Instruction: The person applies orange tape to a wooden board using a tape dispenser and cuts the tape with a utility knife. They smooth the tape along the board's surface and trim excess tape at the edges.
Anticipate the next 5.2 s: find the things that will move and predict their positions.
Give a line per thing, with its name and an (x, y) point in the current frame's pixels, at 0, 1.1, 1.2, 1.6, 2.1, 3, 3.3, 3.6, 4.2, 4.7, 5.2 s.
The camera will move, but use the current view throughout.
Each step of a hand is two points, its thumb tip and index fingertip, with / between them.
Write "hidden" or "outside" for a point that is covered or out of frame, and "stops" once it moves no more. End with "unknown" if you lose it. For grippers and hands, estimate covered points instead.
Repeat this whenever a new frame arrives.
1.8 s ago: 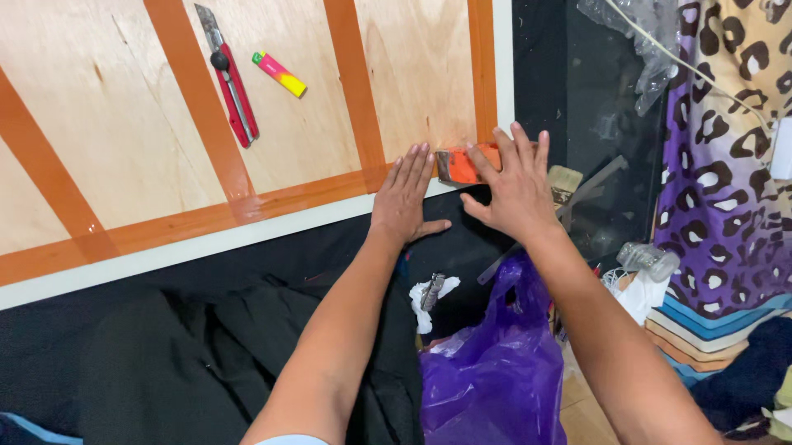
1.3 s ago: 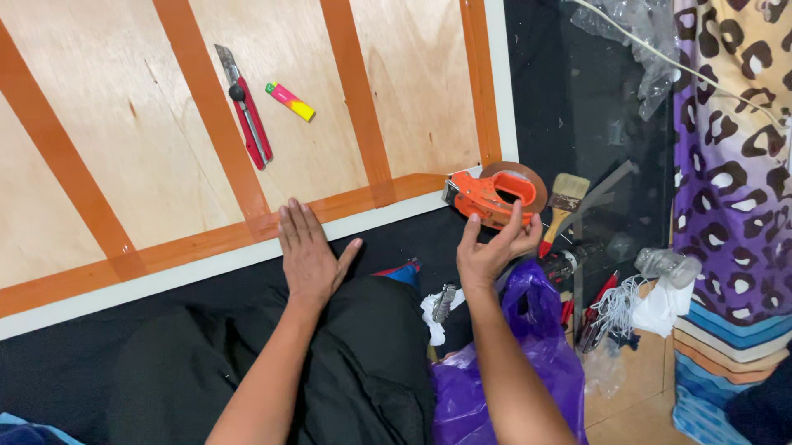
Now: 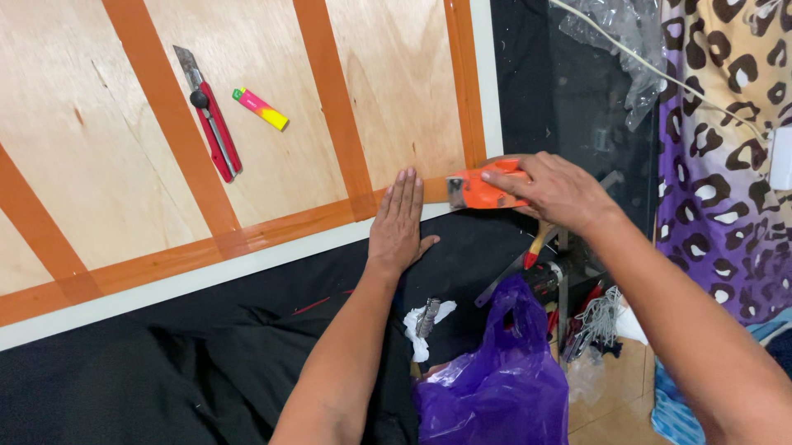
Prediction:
orange tape dispenser: (493, 187) (525, 176) (526, 177) (524, 176) (527, 174) (525, 168) (525, 167) (525, 167) (550, 163) (596, 192) (565, 118)
right hand: (515, 207)/(485, 174) (548, 188)/(515, 161) (549, 188)/(515, 161) (548, 185)/(516, 159) (547, 183)/(515, 156) (545, 187)/(511, 155) (541, 181)/(507, 158) (537, 179)/(506, 156) (515, 175)/(503, 157) (534, 167)/(540, 159) (529, 149)/(555, 112)

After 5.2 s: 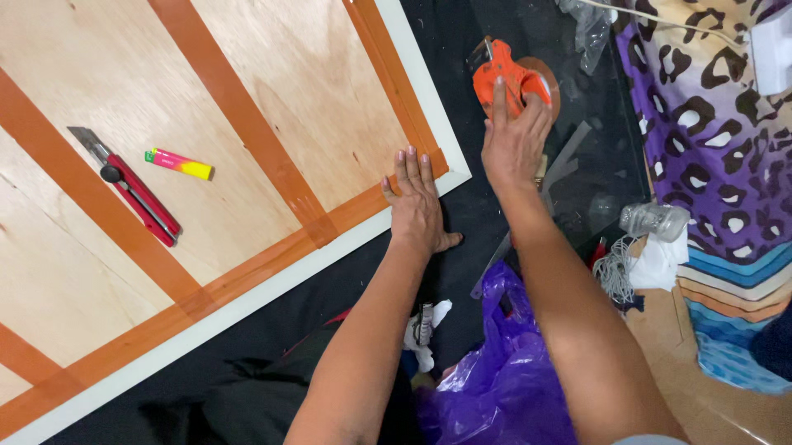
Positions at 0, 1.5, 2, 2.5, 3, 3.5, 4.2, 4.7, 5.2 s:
left hand: (461, 243)/(423, 154) (449, 131)/(400, 77) (439, 137)/(370, 91) (433, 184)/(433, 104) (439, 174)/(436, 98) (411, 186)/(428, 110) (358, 226)/(337, 142) (403, 188)/(371, 114) (413, 186)/(384, 105)
right hand: (489, 124)/(503, 79) (458, 199)/(480, 191) (458, 196)/(479, 189) (456, 196)/(479, 189) stops

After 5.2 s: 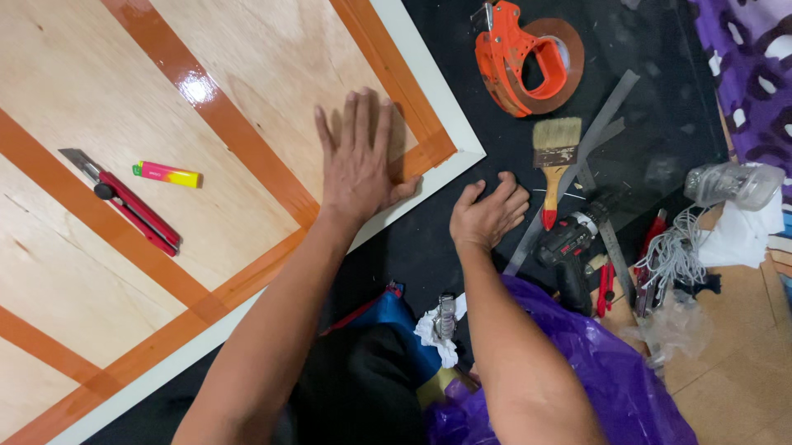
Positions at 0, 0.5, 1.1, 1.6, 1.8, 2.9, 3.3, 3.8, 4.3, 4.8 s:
left hand: (423, 184)/(383, 101) (300, 269)/(252, 208) (302, 323)/(215, 374) (316, 324)/(234, 367) (314, 325)/(236, 366) (316, 325)/(242, 362) (314, 327)/(240, 364) (314, 326)/(242, 364) (319, 325)/(242, 365) (328, 322)/(250, 360)
right hand: (479, 182)/(504, 173) (476, 182)/(501, 173) (450, 199)/(468, 195) (355, 244)/(360, 254) (356, 243)/(360, 253) (371, 228)/(371, 245) (359, 238)/(366, 250) (299, 292)/(312, 301) (352, 252)/(352, 260) (361, 240)/(373, 248)

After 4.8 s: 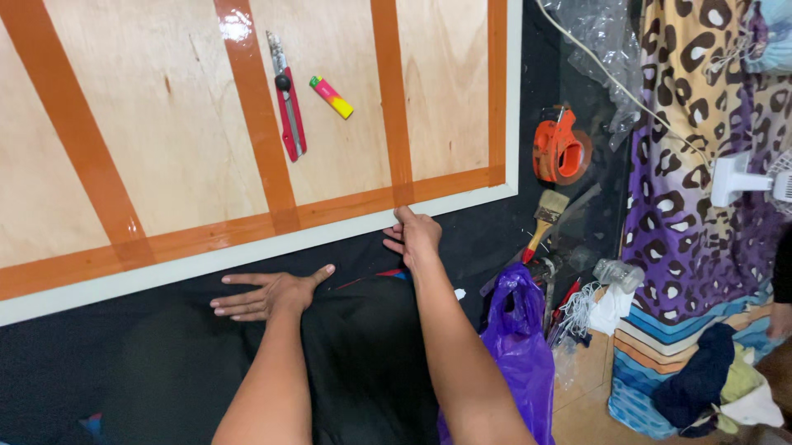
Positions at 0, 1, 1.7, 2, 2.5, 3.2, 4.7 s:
red utility knife: (287, 99) (287, 99) (288, 98) (381, 235) (387, 246) (456, 246) (454, 280)
left hand: (328, 266)/(223, 281) (322, 269)/(215, 285) (318, 264)/(209, 270) (323, 266)/(217, 277) (174, 246)/(93, 215) (197, 327)/(134, 296) (258, 268)/(234, 267)
right hand: (401, 206)/(402, 216) (474, 185)/(475, 196) (281, 130)/(299, 120) (375, 256)/(388, 240) (387, 257)/(403, 252) (437, 246)/(448, 258) (508, 229)/(513, 227)

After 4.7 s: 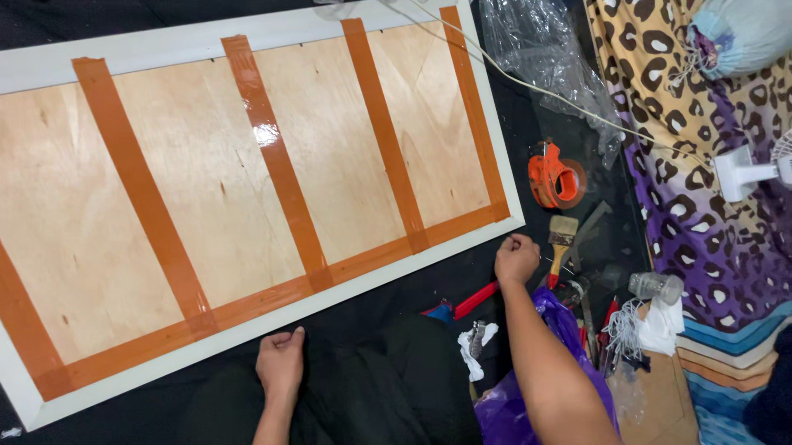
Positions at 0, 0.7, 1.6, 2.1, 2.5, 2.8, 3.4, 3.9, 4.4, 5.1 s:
red utility knife: (478, 298) (465, 301) (466, 244) (456, 245) (478, 256) (499, 238) (488, 223) (496, 223) (482, 233) (488, 233)
left hand: (303, 328)/(285, 334) (337, 321)/(247, 340) (342, 327)/(250, 344) stops
right hand: (509, 239)/(515, 236) (472, 288)/(500, 293) (476, 232)/(471, 227) (463, 229)/(458, 229) (484, 242)/(480, 242) (482, 226)/(494, 229) (479, 223)/(488, 223) (486, 223)/(491, 224) (478, 229)/(482, 225) (478, 229)/(483, 229)

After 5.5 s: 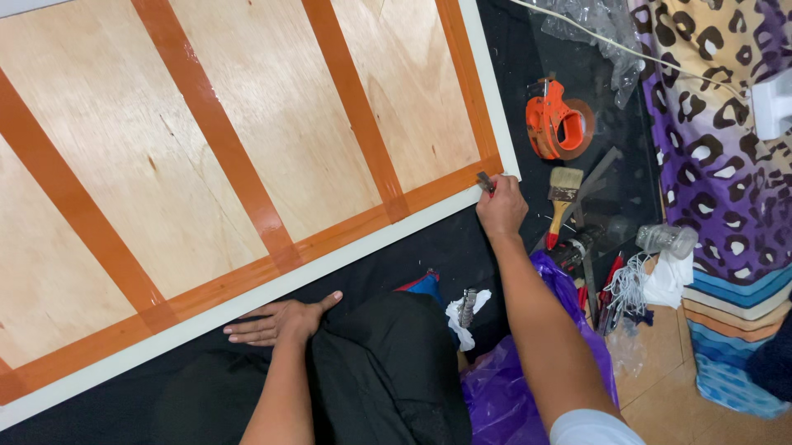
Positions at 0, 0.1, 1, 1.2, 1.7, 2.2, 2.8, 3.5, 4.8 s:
red utility knife: (488, 185) (488, 185) (488, 193) (487, 193) (487, 194) (481, 211) (479, 212) (478, 213) (510, 191)
right hand: (489, 186)/(493, 181) (489, 186)/(495, 182) (482, 196)/(490, 177) (482, 197)/(489, 179) (481, 196)/(489, 178) (479, 196)/(489, 180) (478, 195)/(487, 179) (477, 194)/(486, 179) (507, 182)/(511, 177)

